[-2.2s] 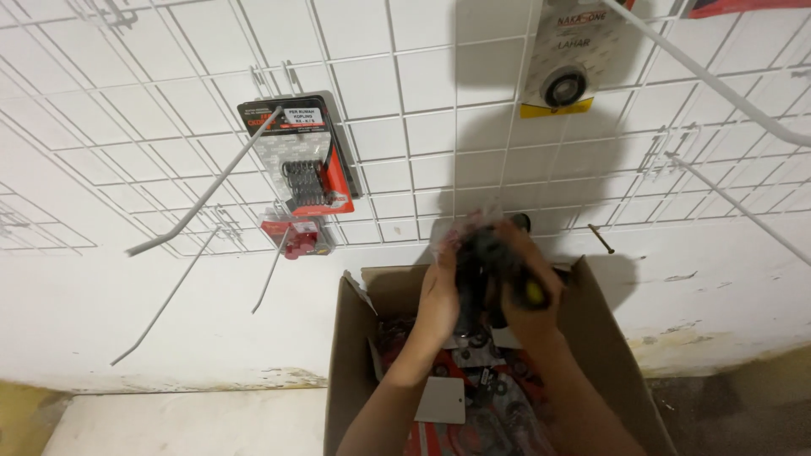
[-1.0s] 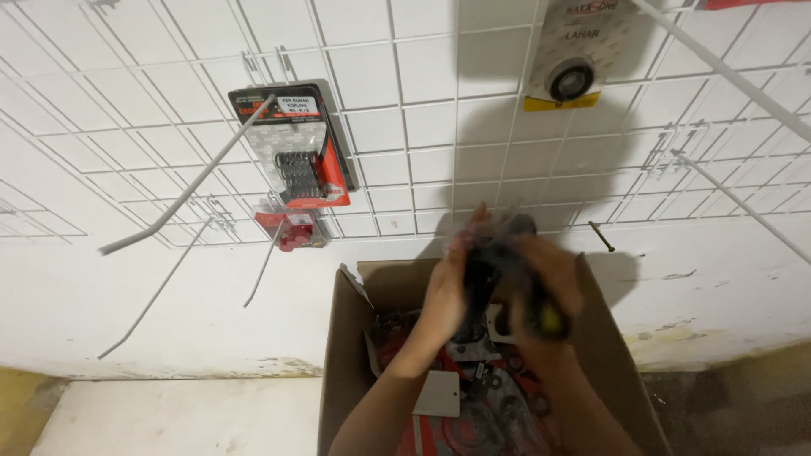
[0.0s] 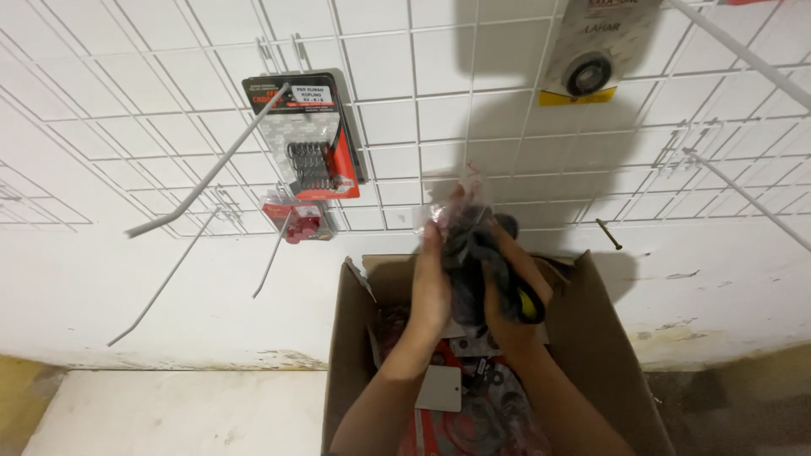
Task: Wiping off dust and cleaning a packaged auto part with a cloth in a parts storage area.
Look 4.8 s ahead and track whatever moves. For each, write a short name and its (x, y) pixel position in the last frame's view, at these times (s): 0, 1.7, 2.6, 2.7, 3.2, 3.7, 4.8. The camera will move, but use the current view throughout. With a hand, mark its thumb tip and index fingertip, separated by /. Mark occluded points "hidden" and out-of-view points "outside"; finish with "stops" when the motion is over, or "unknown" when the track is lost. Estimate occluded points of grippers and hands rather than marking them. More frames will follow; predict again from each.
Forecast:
black auto part in clear plastic bag: (459, 234) (418, 227) (442, 229) (440, 225) (457, 224) (429, 212) (466, 244)
dark grey cloth with yellow patch: (499, 281) (459, 323) (538, 281) (524, 299) (514, 306) (505, 304) (538, 276)
left hand: (424, 225)/(443, 199) (431, 238)/(427, 236) (493, 256)/(460, 229) (488, 257)/(456, 230) (480, 269)/(463, 225) (466, 268)/(450, 231) (487, 284)/(487, 256)
right hand: (470, 268)/(488, 234) (451, 319)/(439, 320) (522, 285)/(530, 254) (509, 311)/(507, 279) (494, 315)/(501, 263) (498, 285)/(494, 253) (522, 252)/(528, 243)

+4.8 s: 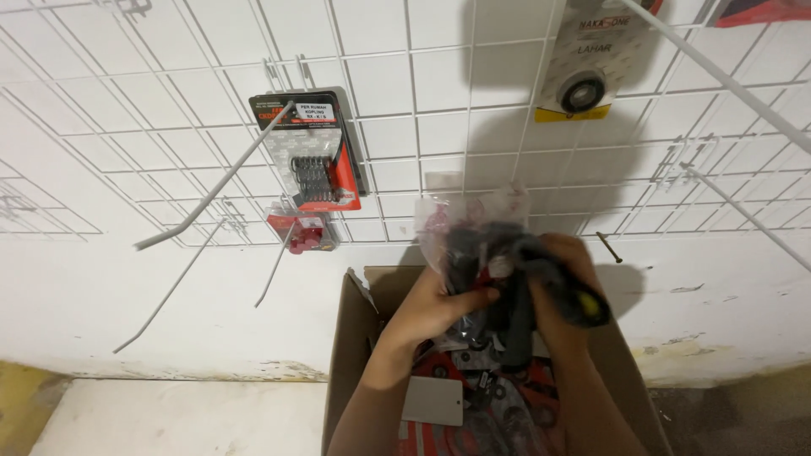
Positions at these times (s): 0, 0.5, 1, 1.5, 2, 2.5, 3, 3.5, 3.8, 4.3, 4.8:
black auto part in clear plastic bag: (469, 253) (472, 244) (464, 241) (506, 243) (505, 247) (493, 255) (495, 258) (501, 262) (495, 258) stops
dark grey cloth with yellow patch: (540, 286) (517, 301) (509, 315) (495, 301) (515, 295) (541, 280) (542, 284) (534, 297) (537, 289) (539, 283) (536, 289)
left hand: (489, 294)/(489, 265) (495, 295)/(498, 260) (504, 288)/(492, 239) (498, 283)/(508, 258) (494, 291)/(493, 260) (492, 296)/(491, 263) (491, 293)/(493, 252) (498, 299)/(500, 255) (495, 298)/(495, 247) (486, 298)/(485, 250) (488, 299)/(491, 252)
right hand: (524, 262)/(530, 253) (508, 284)/(514, 258) (501, 304)/(494, 280) (479, 305)/(476, 274) (500, 287)/(499, 264) (530, 278)/(530, 251) (536, 278)/(526, 251) (525, 291)/(515, 256) (522, 290)/(521, 256) (536, 284)/(525, 252) (533, 290)/(522, 253)

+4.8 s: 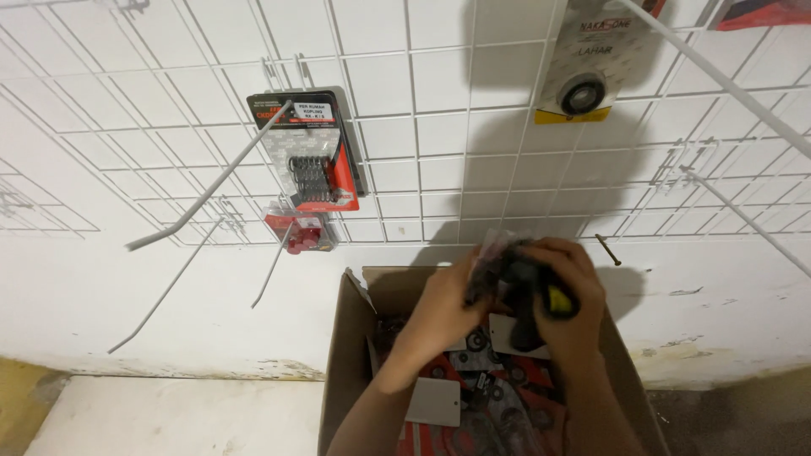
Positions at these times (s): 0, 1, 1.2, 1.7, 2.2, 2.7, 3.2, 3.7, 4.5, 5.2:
black auto part in clear plastic bag: (490, 262) (497, 258) (482, 258) (428, 236) (425, 232) (429, 231) (442, 243) (443, 253) (482, 251) (510, 254)
dark grey cloth with yellow patch: (533, 289) (507, 303) (540, 282) (507, 309) (506, 316) (512, 322) (500, 320) (512, 323) (538, 306) (520, 303)
left hand: (486, 298)/(488, 251) (487, 303)/(493, 256) (479, 288)/(473, 237) (450, 240)/(431, 214) (452, 238)/(428, 219) (445, 244)/(447, 230) (421, 243)/(440, 240) (438, 241)/(441, 246) (520, 290)/(505, 255) (501, 286)/(511, 238)
right hand: (531, 289)/(520, 253) (498, 297)/(491, 264) (540, 287)/(530, 247) (498, 291)/(491, 270) (502, 303)/(481, 287) (503, 337)/(487, 288) (487, 344)/(473, 310) (502, 333)/(490, 288) (537, 280)/(538, 271) (498, 284)/(497, 265)

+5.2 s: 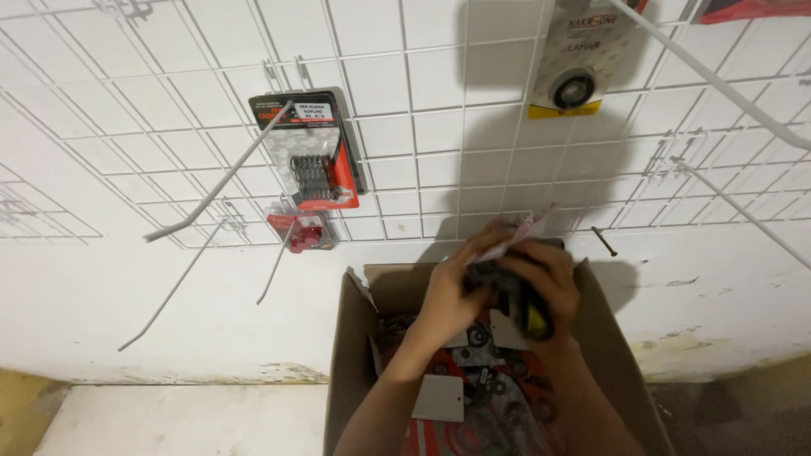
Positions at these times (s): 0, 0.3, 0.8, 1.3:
dark grey cloth with yellow patch: (517, 294) (503, 293) (506, 297) (536, 274)
left hand: (498, 278)/(507, 230) (496, 291)/(496, 267) (496, 284)/(493, 259) (491, 282)/(496, 252)
right hand: (496, 276)/(494, 257) (496, 272)/(491, 256) (496, 279)/(497, 257) (516, 279)/(521, 244)

